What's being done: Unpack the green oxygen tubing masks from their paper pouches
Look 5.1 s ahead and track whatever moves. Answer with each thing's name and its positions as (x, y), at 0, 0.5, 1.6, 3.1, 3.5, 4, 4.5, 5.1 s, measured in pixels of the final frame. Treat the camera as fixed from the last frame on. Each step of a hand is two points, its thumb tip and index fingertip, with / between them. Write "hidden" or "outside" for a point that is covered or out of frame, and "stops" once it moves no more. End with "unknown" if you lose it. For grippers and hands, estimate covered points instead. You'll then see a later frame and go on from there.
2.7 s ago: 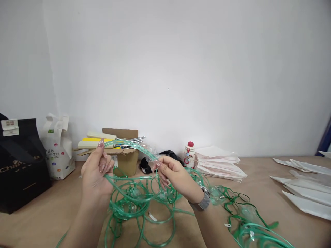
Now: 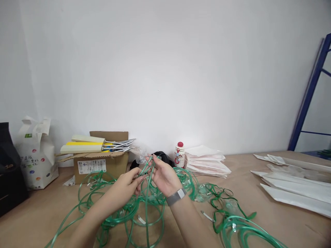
green oxygen mask with coiled tubing: (146, 176) (143, 172) (143, 178) (112, 147) (109, 147) (135, 168) (145, 175) (138, 177)
left hand: (146, 174)/(142, 182) (152, 185)/(144, 188) (146, 169)/(140, 180) (88, 147)/(90, 154) (83, 147)/(85, 153) (107, 155)/(105, 168) (134, 170)/(131, 184) (124, 158)/(120, 172)
right hand: (153, 156)/(152, 155) (150, 155)/(147, 152) (149, 156)/(147, 154) outside/(103, 242) (122, 238)/(133, 228) (161, 155)/(158, 150) (160, 152)/(159, 148) (152, 159)/(152, 154)

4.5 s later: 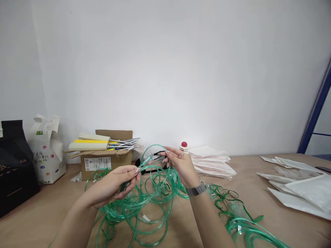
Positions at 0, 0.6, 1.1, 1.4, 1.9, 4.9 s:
green oxygen mask with coiled tubing: (151, 174) (144, 176) (143, 181) (143, 183) (149, 180) (239, 217)
left hand: (140, 168)/(138, 182) (131, 156)/(127, 170) (138, 159)/(132, 166) (134, 167)/(129, 159) (143, 165)/(137, 176) unknown
right hand: (166, 152)/(164, 147) (158, 158)/(157, 153) (154, 156)/(152, 156) (148, 161)/(146, 161) (159, 153)/(156, 151) (190, 184)/(184, 183)

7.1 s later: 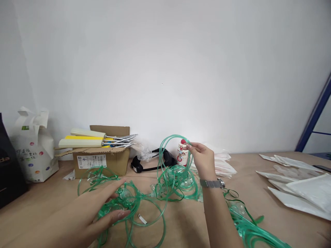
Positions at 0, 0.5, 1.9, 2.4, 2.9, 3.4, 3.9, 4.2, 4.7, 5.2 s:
green oxygen mask with looped tubing: (174, 164) (167, 157) (159, 164) (158, 185) (162, 165) (171, 164) (161, 171) (152, 172) (150, 185) (156, 184)
clear oxygen mask with green strap: (163, 187) (161, 195) (166, 216) stops
left hand: (130, 206)/(134, 189) (151, 176)/(146, 184) (154, 181)/(158, 184) (146, 162)/(148, 159) unknown
right hand: (187, 144)/(186, 144) (187, 140)/(184, 138) (180, 141)/(177, 140) (169, 156)/(166, 161) (198, 149)/(195, 152) (202, 141)/(198, 141) (180, 141)/(176, 141) (170, 147)/(166, 147) (155, 156)/(153, 159) (163, 150)/(158, 150)

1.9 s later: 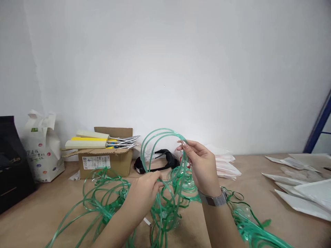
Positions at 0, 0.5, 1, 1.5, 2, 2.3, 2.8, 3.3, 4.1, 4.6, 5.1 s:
green oxygen mask with looped tubing: (163, 165) (162, 186) (166, 166) (175, 165) (165, 172) (156, 173) (155, 186) (160, 185) (151, 176) (151, 184) (161, 184)
left hand: (158, 182)/(162, 185) (150, 163)/(152, 160) unknown
right hand: (184, 142)/(181, 141) (172, 157)/(170, 163) (201, 150)/(198, 154) (205, 142)/(201, 142) (183, 142)/(179, 142) (173, 148)/(169, 148) (158, 157)/(157, 160) (166, 151)/(161, 151) (138, 182)/(137, 173) (154, 164)/(155, 163) (163, 155)/(159, 162)

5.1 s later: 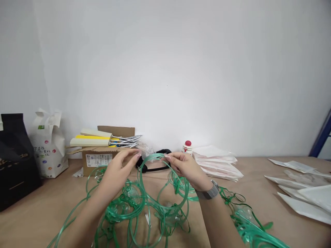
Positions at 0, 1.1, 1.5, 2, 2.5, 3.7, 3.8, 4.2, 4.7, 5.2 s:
green oxygen mask with looped tubing: (163, 183) (158, 183) (158, 181) (161, 169) (131, 164) (103, 159) (117, 155) (138, 168) (140, 166) (155, 162)
left hand: (140, 154)/(140, 151) (139, 163)/(141, 169) (139, 165)/(142, 165) (139, 153)/(142, 165) (123, 145)/(125, 153) (94, 158)/(102, 172) (119, 152)/(123, 169) (148, 169)/(149, 186) (126, 153)/(133, 164) (135, 142)/(134, 147)
right hand: (165, 154)/(161, 161) (160, 170)/(160, 152) (169, 151)/(169, 162) (185, 141)/(182, 144) (136, 194)/(138, 182) (125, 188)/(123, 179) (133, 177)/(131, 169) (149, 174)/(144, 165) (173, 167)/(173, 163) (179, 139)/(171, 143)

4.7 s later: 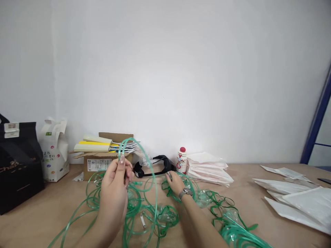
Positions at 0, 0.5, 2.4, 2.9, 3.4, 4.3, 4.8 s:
green oxygen mask with looped tubing: (137, 169) (149, 165) (168, 168) (162, 169) (167, 165) (159, 164) (162, 165)
left hand: (126, 156)/(131, 165) (133, 148)/(132, 152) (151, 160)/(149, 158) (161, 167)/(157, 178) (157, 173)/(151, 188) (154, 164)/(153, 174) (156, 167)/(154, 178)
right hand: (168, 171)/(168, 168) (169, 145)/(163, 149) (178, 148)/(177, 149) (162, 149)/(157, 153) (176, 147)/(171, 149) (163, 146)/(158, 151) (165, 149)/(159, 153)

